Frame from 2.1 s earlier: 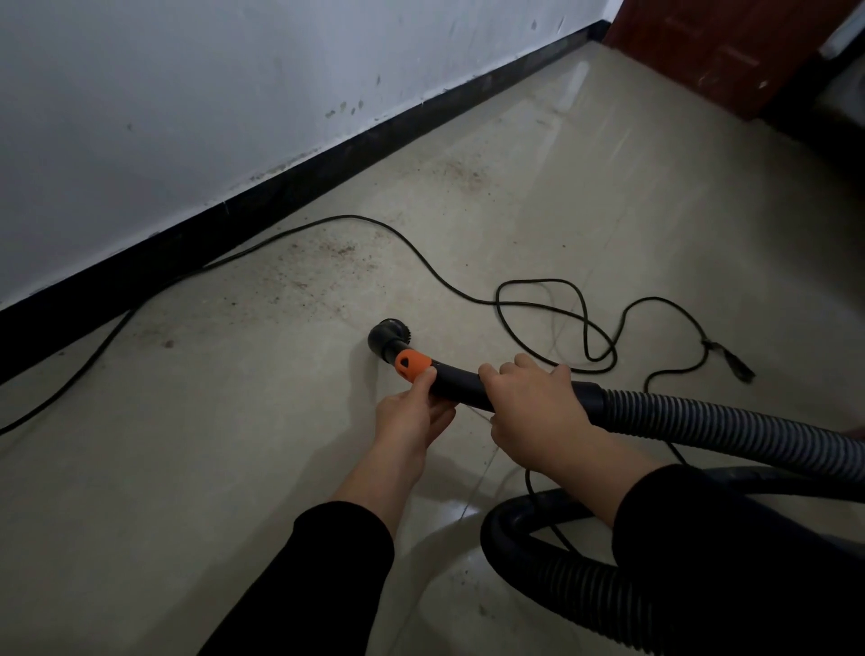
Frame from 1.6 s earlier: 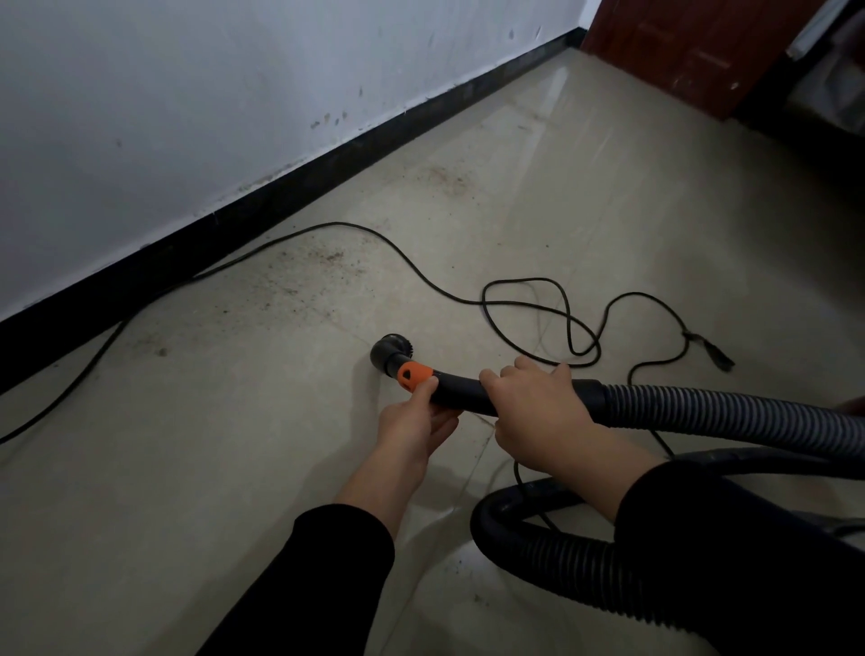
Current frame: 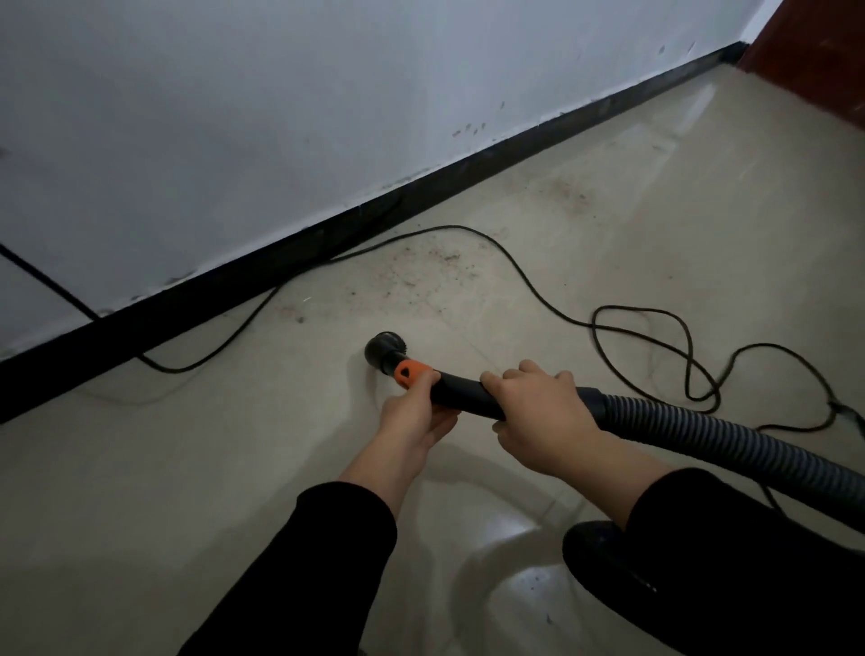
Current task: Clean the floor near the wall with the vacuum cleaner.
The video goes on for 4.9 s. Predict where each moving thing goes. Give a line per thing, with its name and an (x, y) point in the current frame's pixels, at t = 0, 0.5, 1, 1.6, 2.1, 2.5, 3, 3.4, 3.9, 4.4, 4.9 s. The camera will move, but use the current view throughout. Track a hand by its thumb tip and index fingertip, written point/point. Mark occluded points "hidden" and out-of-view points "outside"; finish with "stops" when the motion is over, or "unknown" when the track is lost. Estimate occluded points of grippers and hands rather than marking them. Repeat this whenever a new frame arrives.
black vacuum hose with orange collar and brush nozzle: (464, 394) (429, 365) (348, 365) (313, 358) (320, 361) (320, 361) (294, 355) (281, 354) (302, 344) (320, 334) (335, 333)
black power cord: (476, 231) (476, 231) (476, 231) (476, 231) (456, 226) (462, 227) stops
left hand: (439, 376)/(443, 389) (403, 347)/(403, 365) (320, 352)/(325, 368) (192, 352)/(198, 388) (180, 314)/(223, 321) (172, 327)/(214, 337) (175, 326)/(219, 332) (162, 322)/(216, 332) (174, 307)/(235, 315) (180, 291)/(235, 299) (153, 285)/(214, 276)
right hand: (497, 407)/(484, 384) (459, 372)/(447, 350) (375, 368)/(362, 348) (346, 365)/(332, 345) (350, 371)/(340, 351) (347, 372)/(338, 349) (322, 367)/(310, 344) (311, 365)/(299, 340) (330, 359)/(324, 333) (343, 351)/(340, 324) (360, 350)/(354, 327)

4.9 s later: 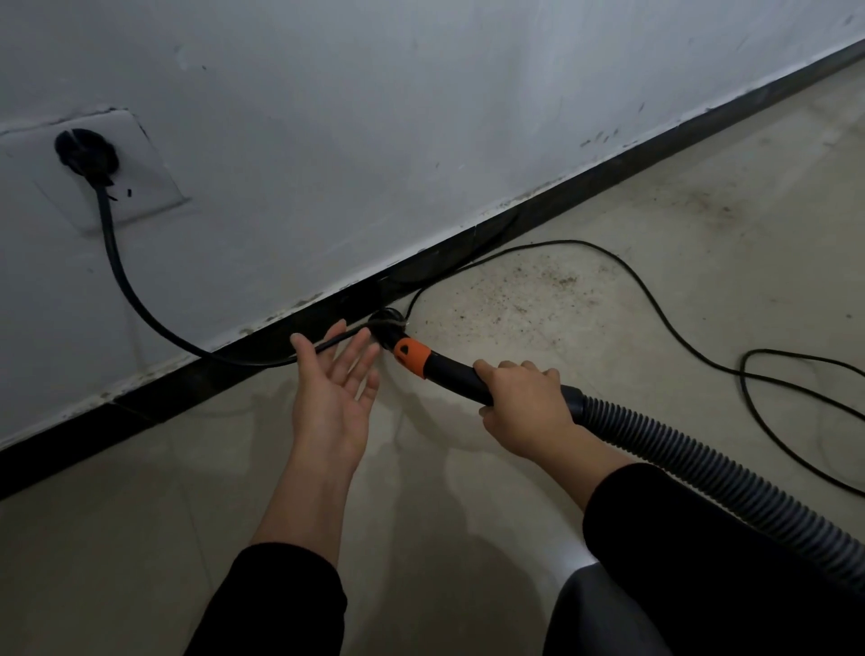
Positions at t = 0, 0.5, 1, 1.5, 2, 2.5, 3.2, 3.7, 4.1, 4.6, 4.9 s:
black vacuum hose with orange collar and brush nozzle: (458, 377) (481, 387) (500, 383) (471, 366) (475, 360) (481, 359) (496, 374) (520, 380) (541, 387) (549, 392) (538, 389)
black power cord: (577, 242) (580, 242) (582, 241) (580, 240) (580, 240) (578, 241) (580, 242) (591, 242) (595, 243) (602, 246) (602, 246)
left hand: (300, 331)/(351, 320) (307, 314)/(356, 303) (289, 313)/(337, 295) (295, 299)/(344, 277) (299, 280)/(343, 260) (288, 283)/(331, 261) (297, 299)/(343, 282) (304, 317)/(344, 311) (341, 353)/(359, 356) (469, 381)/(478, 396) (509, 366)/(520, 391)
right hand: (484, 399)/(478, 372) (516, 405)/(502, 383) (535, 403)/(522, 382) (502, 387)/(495, 363) (509, 381)/(497, 358) (508, 378)/(501, 361) (531, 390)/(517, 376) (563, 396)/(544, 383) (584, 403)/(563, 387) (589, 412)/(573, 397) (569, 406)/(560, 386)

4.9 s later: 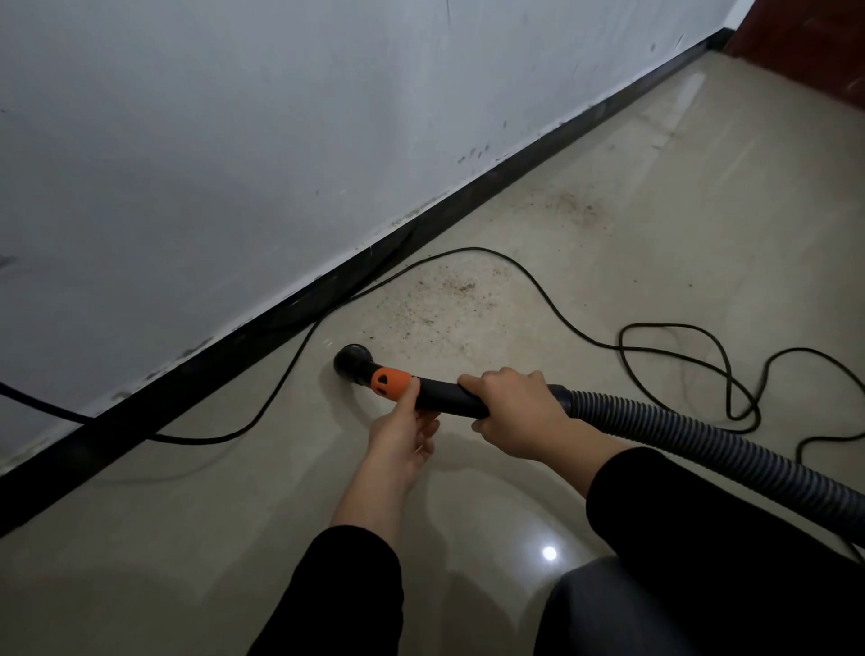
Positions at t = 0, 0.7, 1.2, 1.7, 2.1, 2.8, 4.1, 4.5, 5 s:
black vacuum hose with orange collar and brush nozzle: (447, 398) (445, 390) (482, 392) (512, 392) (537, 395) (587, 399) (573, 376) (578, 371) (582, 364)
left hand: (418, 381)/(433, 402) (418, 369)/(426, 386) (454, 371)/(461, 391) (483, 371)/(491, 392) (506, 372)/(516, 396) (558, 377)/(567, 401) (546, 350)/(549, 375) (553, 344)/(556, 371) (560, 337)/(561, 367)
right hand: (476, 409)/(466, 391) (477, 399)/(465, 389) (517, 400)/(505, 396) (547, 400)/(537, 394) (571, 403)/(563, 395) (621, 405)/(618, 394) (604, 390)/(595, 378) (594, 384)/(596, 360) (594, 379)/(598, 347)

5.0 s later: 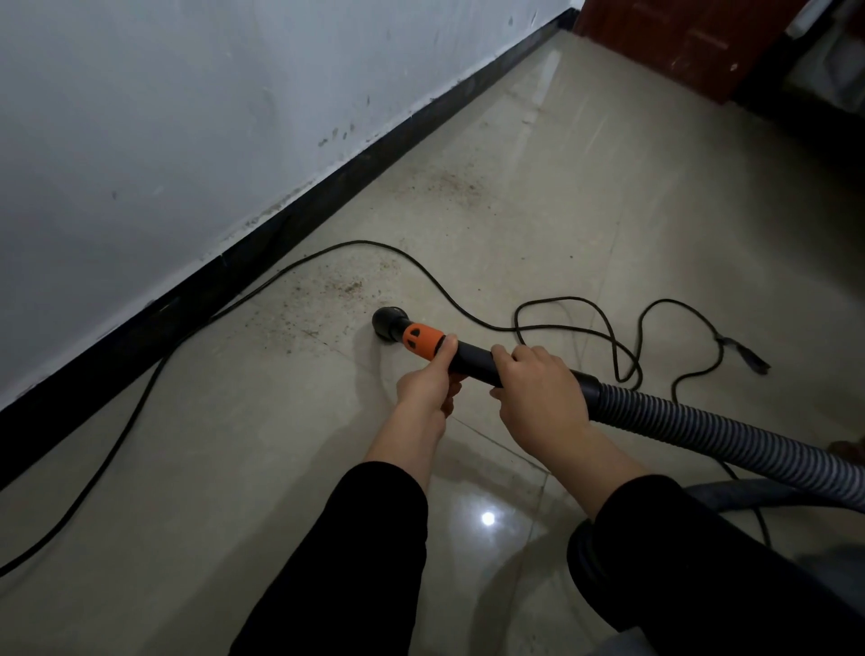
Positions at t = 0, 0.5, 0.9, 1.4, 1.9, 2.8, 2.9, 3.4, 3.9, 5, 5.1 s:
black vacuum hose with orange collar and brush nozzle: (477, 363) (450, 361) (427, 358) (393, 361) (363, 371) (323, 387) (315, 386) (299, 380) (326, 380) (383, 390) (385, 389)
left hand: (452, 336)/(458, 366) (422, 335)/(430, 365) (398, 337)/(410, 364) (362, 344)/(377, 371) (333, 354)/(352, 379) (297, 367)/(311, 396) (289, 365)/(304, 397) (276, 359)/(292, 381) (305, 358)/(321, 381) (359, 366)/(373, 389) (361, 364)/(375, 387)
right hand: (490, 379)/(490, 343) (460, 377)/(462, 345) (439, 375)/(442, 347) (403, 378)/(403, 352) (375, 386)/(370, 357) (341, 402)/(335, 372) (336, 401)/(327, 371) (322, 393)/(315, 362) (347, 395)/(342, 368) (402, 406)/(399, 379) (405, 404)/(402, 377)

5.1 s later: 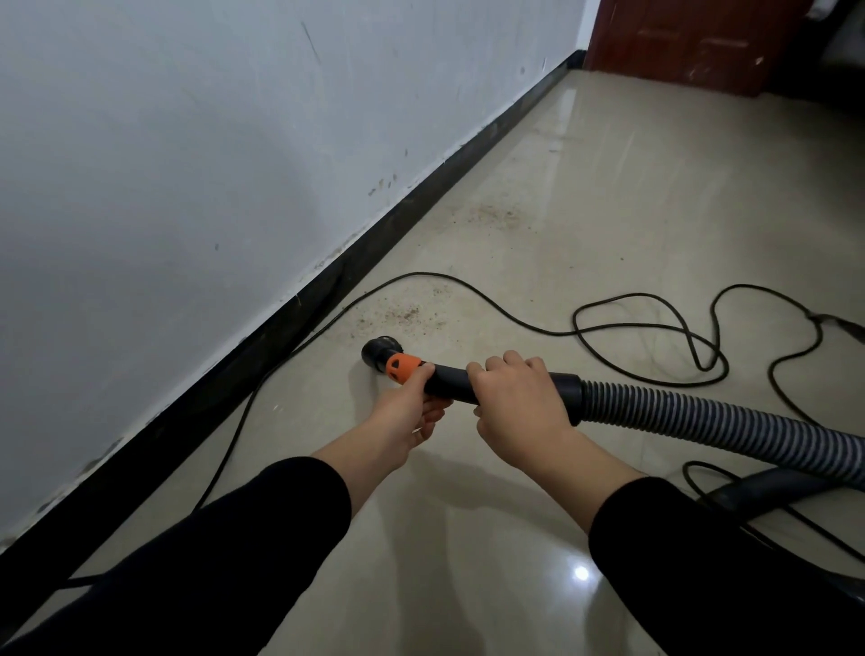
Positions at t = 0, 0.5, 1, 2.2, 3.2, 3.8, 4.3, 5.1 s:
black vacuum hose with orange collar and brush nozzle: (454, 384) (448, 373) (428, 369) (398, 356) (444, 373) (487, 381) (509, 388) (560, 386)
left hand: (429, 364)/(444, 388) (425, 355)/(437, 380) (405, 350)/(416, 372) (379, 337)/(389, 358) (426, 354)/(435, 375) (468, 362)/(478, 387) (491, 366)/(501, 394) (540, 363)/(550, 395)
right hand: (476, 392)/(469, 368) (467, 383)/(463, 361) (448, 378)/(443, 356) (420, 368)/(416, 342) (471, 390)/(464, 363) (516, 400)/(511, 371) (539, 408)/(534, 382) (587, 406)/(584, 383)

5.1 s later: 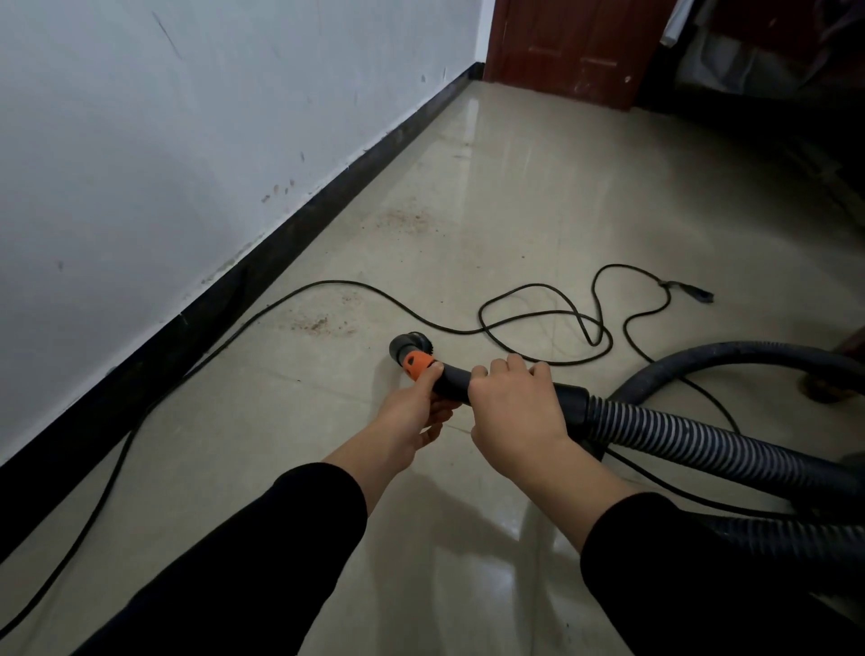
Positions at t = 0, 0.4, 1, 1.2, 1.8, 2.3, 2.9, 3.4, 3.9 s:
black vacuum hose with orange collar and brush nozzle: (457, 383) (437, 376) (407, 369) (400, 365) (386, 354) (362, 353) (336, 353) (315, 352) (296, 352)
left hand: (439, 362)/(450, 393) (417, 356)/(428, 382) (388, 347)/(398, 373) (380, 344)/(391, 369) (366, 333)/(377, 358) (343, 333)/(355, 358) (318, 335)/(331, 358) (297, 334)/(310, 355) (278, 334)/(293, 355)
right hand: (480, 400)/(478, 378) (456, 390)/(455, 368) (426, 382)/(425, 358) (418, 378)/(417, 354) (401, 365)/(399, 346) (377, 363)/(376, 343) (355, 362)/(352, 340) (334, 360)/(332, 340) (316, 360)/(311, 337)

